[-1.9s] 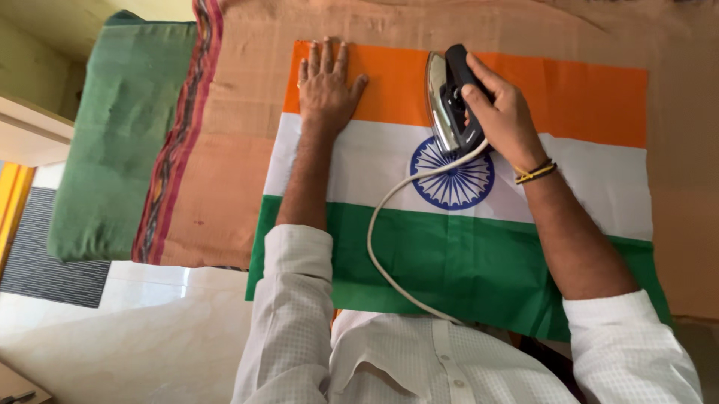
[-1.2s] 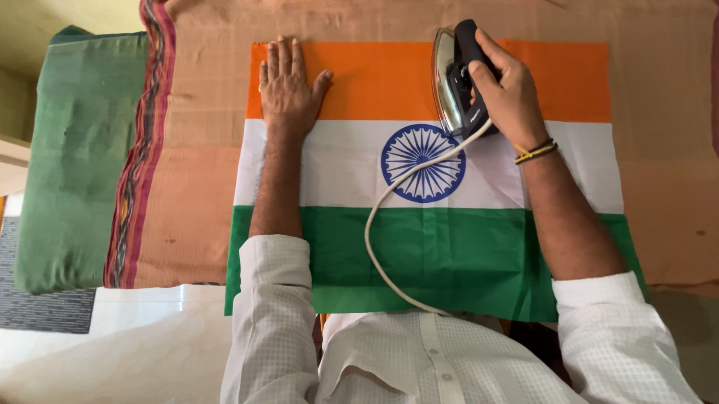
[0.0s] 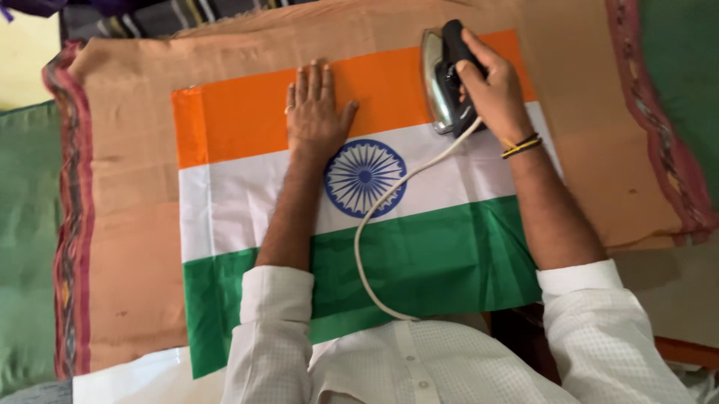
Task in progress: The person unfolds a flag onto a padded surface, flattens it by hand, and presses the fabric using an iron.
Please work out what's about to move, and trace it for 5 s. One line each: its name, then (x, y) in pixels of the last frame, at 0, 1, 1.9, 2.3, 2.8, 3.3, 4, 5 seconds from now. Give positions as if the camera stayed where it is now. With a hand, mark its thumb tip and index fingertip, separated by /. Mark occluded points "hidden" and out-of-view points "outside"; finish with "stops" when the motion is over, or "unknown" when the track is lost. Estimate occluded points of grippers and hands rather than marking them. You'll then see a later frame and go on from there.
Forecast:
black and chrome corded iron: (452, 81) (512, 63) (524, 96) (516, 92) (525, 126) (430, 133) (516, 159) (507, 182)
left hand: (356, 104)/(325, 65) (347, 103)/(310, 68) (202, 125)/(174, 102) (198, 125)/(179, 104) (186, 143)/(168, 136) (180, 148)/(169, 154) (174, 144)/(169, 153) (422, 177)/(419, 142)
right hand: (462, 68)/(464, 34) (527, 44)/(537, 13) (544, 79)/(551, 52) (538, 75)/(546, 46) (551, 115)/(542, 90) (445, 126)/(430, 105) (544, 155)/(527, 133) (515, 191)/(516, 160)

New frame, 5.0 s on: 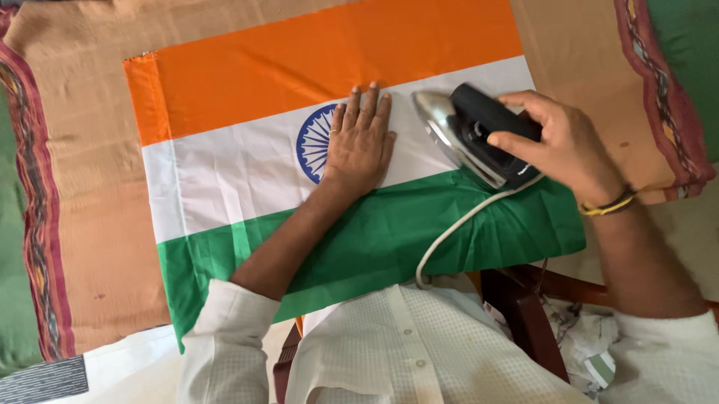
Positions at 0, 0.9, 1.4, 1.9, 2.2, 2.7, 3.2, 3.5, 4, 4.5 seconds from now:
black and chrome corded iron: (481, 137) (539, 120) (493, 109) (458, 67) (383, 142) (358, 185) (310, 178) (281, 106) (247, 76) (259, 191)
left hand: (391, 136)/(386, 97) (404, 144)/(377, 93) (372, 131)/(342, 81) (287, 125)/(250, 86) (286, 129)/(254, 88) (228, 157)/(192, 125) (224, 157)/(190, 124) (221, 159)/(187, 126) (210, 159)/(175, 126) (202, 164)/(176, 131)
right hand: (490, 146)/(491, 110) (549, 131)/(565, 84) (502, 121)/(513, 72) (464, 74)/(475, 22) (404, 152)/(399, 105) (377, 191)/(367, 148) (331, 186)/(314, 140) (293, 117)/(276, 67) (257, 85)/(237, 36) (278, 201)/(244, 155)

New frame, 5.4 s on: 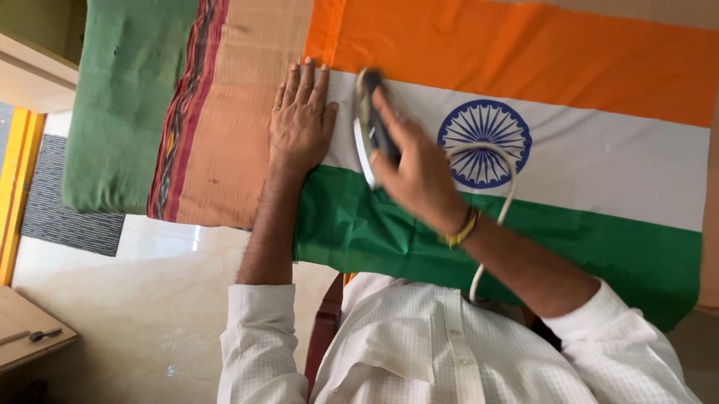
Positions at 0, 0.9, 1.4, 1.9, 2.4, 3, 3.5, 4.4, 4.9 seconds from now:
black and chrome corded iron: (376, 128) (328, 115) (309, 113) (324, 100) (319, 48) (318, 41) (316, 91) (288, 153) (281, 188)
left hand: (332, 101)/(321, 63) (332, 86)/(305, 91) (307, 75)/(281, 76) (324, 56)/(302, 53) outside/(292, 1) outside (314, 53)/(290, 54) (288, 125)/(263, 127) (280, 163)/(257, 169)
right hand: (381, 152)/(382, 89) (387, 113)/(383, 81) (381, 117)/(378, 81) (383, 116)/(377, 81) (381, 116)/(375, 79) (365, 97)/(372, 47) stops

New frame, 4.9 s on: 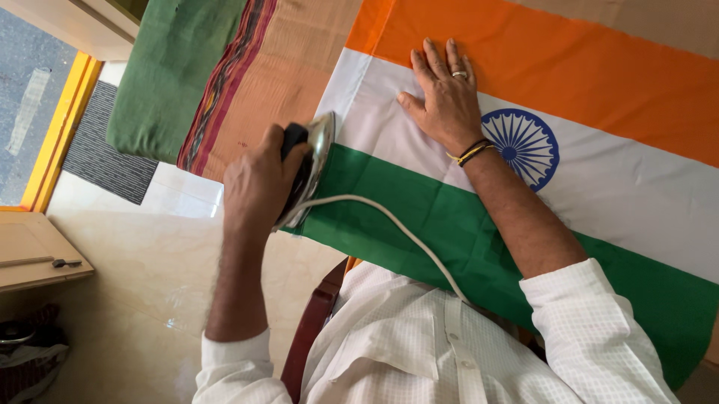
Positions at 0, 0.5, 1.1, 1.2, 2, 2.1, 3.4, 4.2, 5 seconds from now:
black and chrome corded iron: (302, 169) (328, 107) (351, 68) (343, 65) (363, 162) (360, 180) (499, 209) (593, 214) outside
left hand: (306, 145)/(282, 146) (335, 73)/(314, 71) (301, 83)/(306, 82) (297, 82)/(304, 82) (331, 80)/(334, 68) (330, 81)/(334, 68) (411, 136)/(401, 88) (483, 199)/(495, 153) (590, 281)/(635, 243)
right hand: (399, 97)/(417, 51) (412, 88)/(417, 54) (315, 105)/(344, 32) (322, 99)/(336, 26) (334, 212)/(347, 135) (332, 234)/(343, 153) (472, 256)/(506, 194) (564, 251)/(613, 201) (703, 328)/outside

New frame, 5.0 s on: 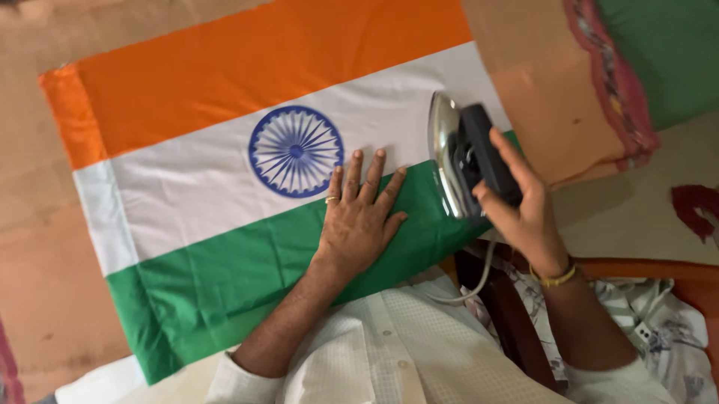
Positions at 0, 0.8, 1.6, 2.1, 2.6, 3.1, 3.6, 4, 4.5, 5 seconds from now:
Indian tricolour flag: (295, 151) (295, 151) (291, 144) (271, 88) (258, 78) stops
black and chrome corded iron: (472, 159) (571, 70) hidden hidden (535, 85) (535, 85) (535, 85) (553, 92) (440, 128) (396, 109)
left hand: (404, 217)/(401, 169) (158, 177)/(90, 150) (27, 107)/(14, 96) (1, 45)/outside (48, 121)/(6, 116) (74, 183)/(49, 183) (106, 254)/(51, 228) (292, 194)/(271, 153) (308, 178)/(285, 141) (295, 180)/(270, 143)
right hand: (481, 194)/(491, 136) (563, 43)/(587, 7) outside outside (421, 12)/outside (422, 54)/(433, 38) (480, 119)/(498, 82) (575, 114)/(595, 88) (477, 171)/(489, 138) (411, 134)/(414, 95)

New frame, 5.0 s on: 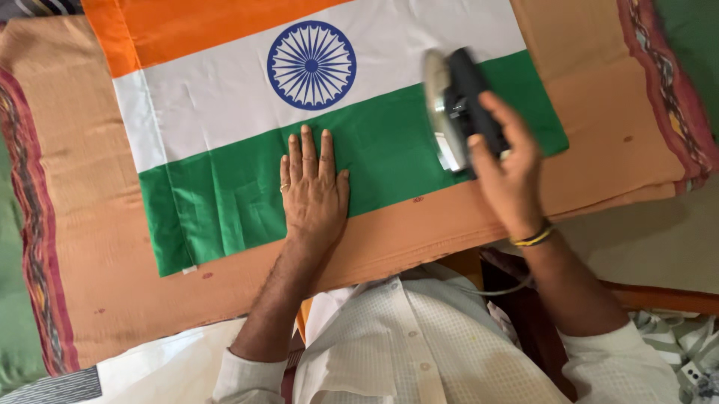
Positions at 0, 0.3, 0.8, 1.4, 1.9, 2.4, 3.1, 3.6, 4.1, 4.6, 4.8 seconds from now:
black and chrome corded iron: (463, 113) (482, 135) (462, 164) (548, 116) (568, 116) (506, 136) (488, 78) (398, 107) (325, 132) (233, 155) (222, 148)
left hand: (343, 172)/(323, 132) (351, 169)/(330, 128) (391, 147)/(383, 104) (412, 150)/(402, 106) (496, 129)/(487, 80) (412, 162)/(390, 107) (203, 154)/(148, 138) (136, 163)/(119, 167) stops
right hand: (472, 139)/(481, 98) (495, 156)/(507, 116) (479, 187)/(484, 149) (554, 137)/(573, 97) (574, 137)/(596, 97) (526, 152)/(538, 111) (525, 80)/(525, 44) (446, 97)/(428, 65) (371, 122)/(348, 90) (277, 144)/(248, 114) (266, 136)/(242, 101)

